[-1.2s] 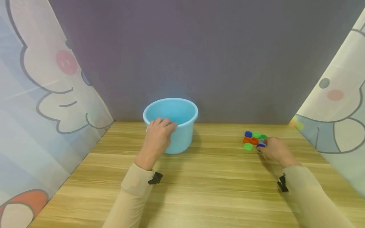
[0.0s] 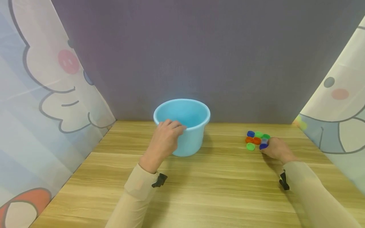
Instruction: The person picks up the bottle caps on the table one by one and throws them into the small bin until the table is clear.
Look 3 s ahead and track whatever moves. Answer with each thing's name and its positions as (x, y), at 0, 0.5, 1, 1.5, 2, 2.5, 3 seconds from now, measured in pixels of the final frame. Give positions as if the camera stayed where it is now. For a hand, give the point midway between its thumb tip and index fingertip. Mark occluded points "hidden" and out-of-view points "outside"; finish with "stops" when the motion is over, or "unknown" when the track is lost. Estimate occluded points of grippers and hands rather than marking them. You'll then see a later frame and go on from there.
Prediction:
light blue plastic bucket: (182, 127) (184, 127) (186, 128) (188, 129) (190, 129) (192, 131) (196, 132)
dark blue bottle cap: (263, 146) (263, 145) (260, 144) (256, 140) (249, 135) (245, 132) (242, 129)
left hand: (181, 132) (179, 132) (180, 134) (182, 136) (182, 137) (182, 139) (184, 143)
right hand: (269, 153) (268, 153) (264, 147) (259, 142) (252, 137) (247, 133) (244, 130)

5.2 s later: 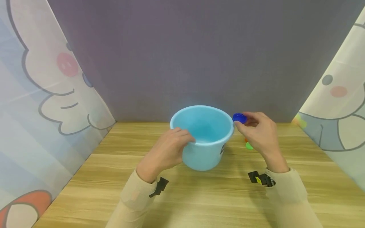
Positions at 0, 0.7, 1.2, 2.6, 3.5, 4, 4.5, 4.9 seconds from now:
dark blue bottle cap: (240, 118) (232, 119) (227, 121) (220, 123) hidden hidden hidden hidden
right hand: (242, 119) (234, 120) (229, 122) (222, 125) (222, 124) (230, 121) (236, 118) (239, 118)

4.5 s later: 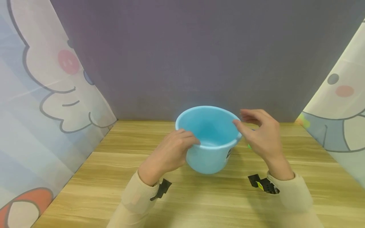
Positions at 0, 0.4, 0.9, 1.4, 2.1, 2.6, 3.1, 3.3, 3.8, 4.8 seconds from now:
light green bottle cap: (250, 146) (250, 146) (250, 146) (250, 146) (250, 146) (250, 146) (252, 144) (251, 144) (252, 144) (248, 139)
right hand: (240, 118) (242, 118) (250, 116) (254, 121) (253, 137) (255, 147) (256, 151) (256, 151) (256, 151) (250, 141)

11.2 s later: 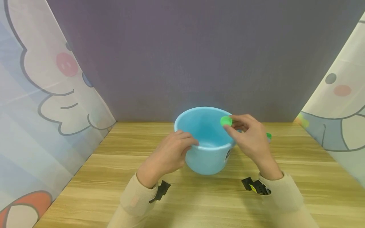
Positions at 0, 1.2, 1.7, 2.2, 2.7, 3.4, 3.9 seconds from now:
light green bottle cap: (226, 122) hidden (209, 146) stops
right hand: (229, 123) (225, 124) (226, 123) (230, 121) (239, 118) (247, 117) (255, 118)

